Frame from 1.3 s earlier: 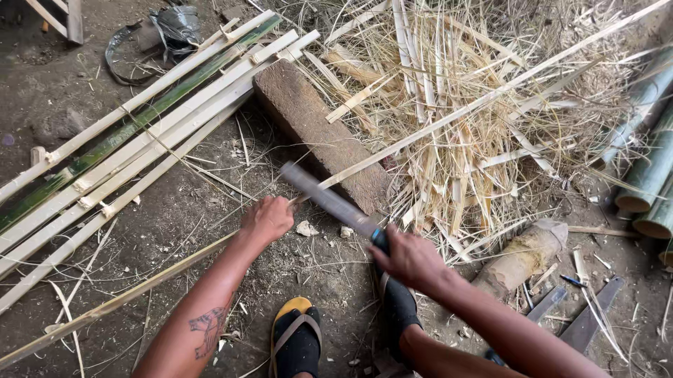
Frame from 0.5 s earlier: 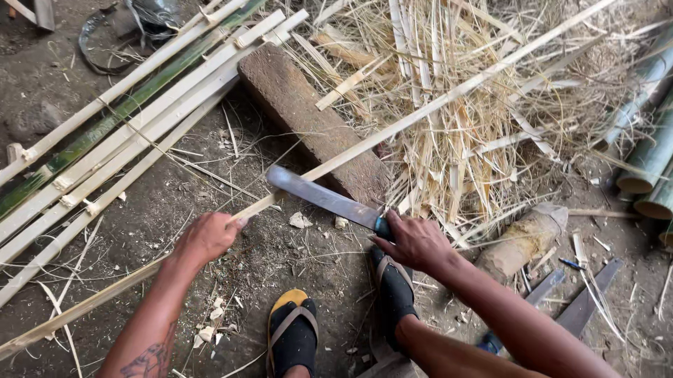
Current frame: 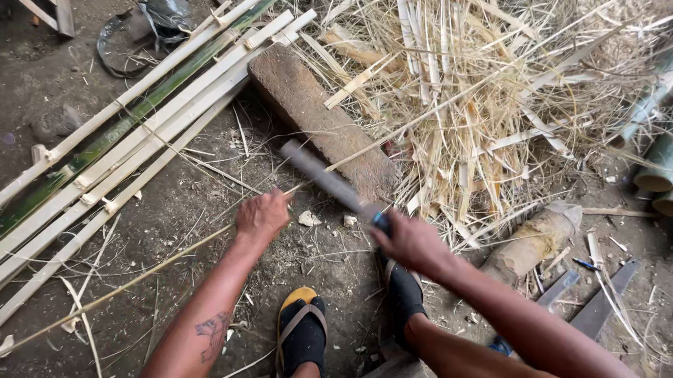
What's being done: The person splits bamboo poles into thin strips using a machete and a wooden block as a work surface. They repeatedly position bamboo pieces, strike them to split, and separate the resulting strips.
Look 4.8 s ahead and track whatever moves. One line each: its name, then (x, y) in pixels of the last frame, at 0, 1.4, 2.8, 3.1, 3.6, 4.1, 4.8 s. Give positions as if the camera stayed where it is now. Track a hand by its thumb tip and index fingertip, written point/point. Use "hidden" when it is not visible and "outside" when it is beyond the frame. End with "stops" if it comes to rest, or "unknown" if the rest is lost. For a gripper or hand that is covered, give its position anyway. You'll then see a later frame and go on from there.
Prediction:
machete with blue handle: (339, 189) (429, 144) (358, 183) (455, 135) (449, 134) (353, 184) (397, 154)
long pale bamboo strip: (312, 178) (321, 166) (317, 177) (300, 194) (295, 192) (303, 190) (294, 191)
left hand: (278, 198)/(270, 210) (310, 172)/(307, 182) (296, 194)/(296, 205) (250, 229)/(248, 241) (203, 247)/(200, 259) (273, 207)/(267, 219) (210, 238)/(201, 254)
right hand: (380, 226)/(395, 224) (433, 181)/(448, 193) (381, 226)/(398, 227) (455, 169)/(474, 179) (455, 166)/(473, 181) (377, 227)/(398, 226) (429, 195)/(440, 191)

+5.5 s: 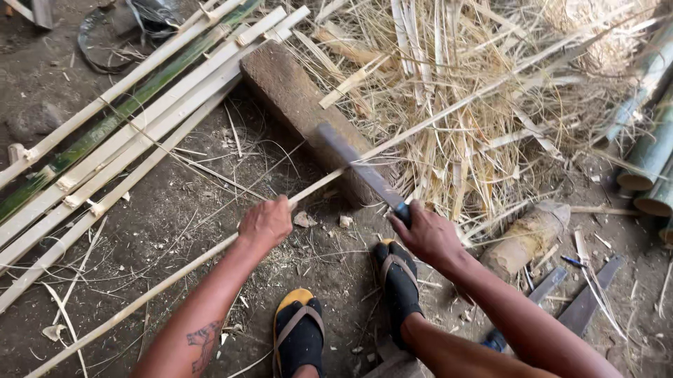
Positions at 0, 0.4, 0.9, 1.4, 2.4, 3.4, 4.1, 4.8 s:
machete with blue handle: (368, 176) (439, 149) (467, 138) (349, 192) (326, 209) (396, 156) (345, 209) (365, 176)
long pale bamboo strip: (310, 190) (297, 200) (290, 194) (307, 193) (287, 189) (281, 197) (300, 205) (300, 197)
left hand: (284, 211)/(279, 217) (234, 232)/(232, 242) (198, 251)/(195, 261) (290, 210)/(280, 223) (228, 230)/(219, 245) (227, 230)/(227, 234) (290, 215)/(287, 222) (287, 207)/(284, 217)
right hand: (387, 222)/(411, 224) (441, 187)/(457, 200) (469, 174)/(488, 188) (372, 235)/(394, 233) (369, 243)/(389, 235) (428, 199)/(445, 198) (384, 247)/(404, 242) (385, 235)/(406, 237)

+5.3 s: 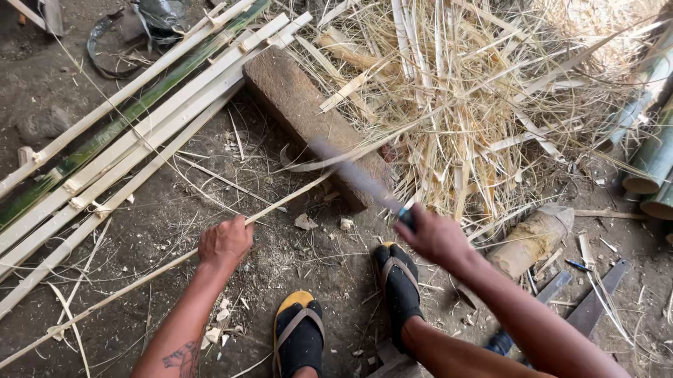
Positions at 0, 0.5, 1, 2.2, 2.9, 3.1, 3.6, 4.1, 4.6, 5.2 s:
machete with blue handle: (365, 183) (373, 185) (368, 166) (429, 131) (548, 112) (468, 110) (357, 162) (402, 146) (424, 130) (430, 129)
long pale bamboo strip: (286, 200) (271, 198) (272, 195) (252, 199) (227, 217) (247, 192) (276, 190) (252, 206) (247, 201) (240, 202)
left hand: (244, 227)/(237, 237) (199, 245)/(194, 248) (253, 216)/(249, 229) (193, 235)/(184, 252) (175, 249)/(169, 257) (236, 212)/(222, 212) (281, 192)/(277, 202) (234, 220)/(224, 236) (227, 217)/(213, 238) (195, 232)/(187, 248)
right hand: (403, 219)/(421, 221) (418, 212)/(437, 212) (396, 218)/(410, 221) (447, 177)/(462, 192) (531, 145)/(547, 173) (478, 172)/(494, 170) (376, 211)/(399, 210) (418, 185)/(432, 193) (432, 175)/(449, 183) (453, 166)/(475, 173)

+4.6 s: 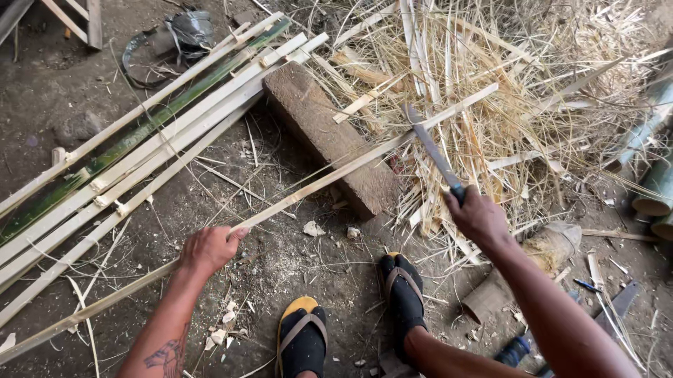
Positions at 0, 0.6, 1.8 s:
machete with blue handle: (436, 156) (442, 156) (347, 214)
left hand: (243, 230)/(228, 250) (211, 244)/(202, 259) (288, 209)/(285, 219)
right hand: (443, 200)/(461, 208) (465, 192)/(486, 200) (381, 254)/(398, 252)

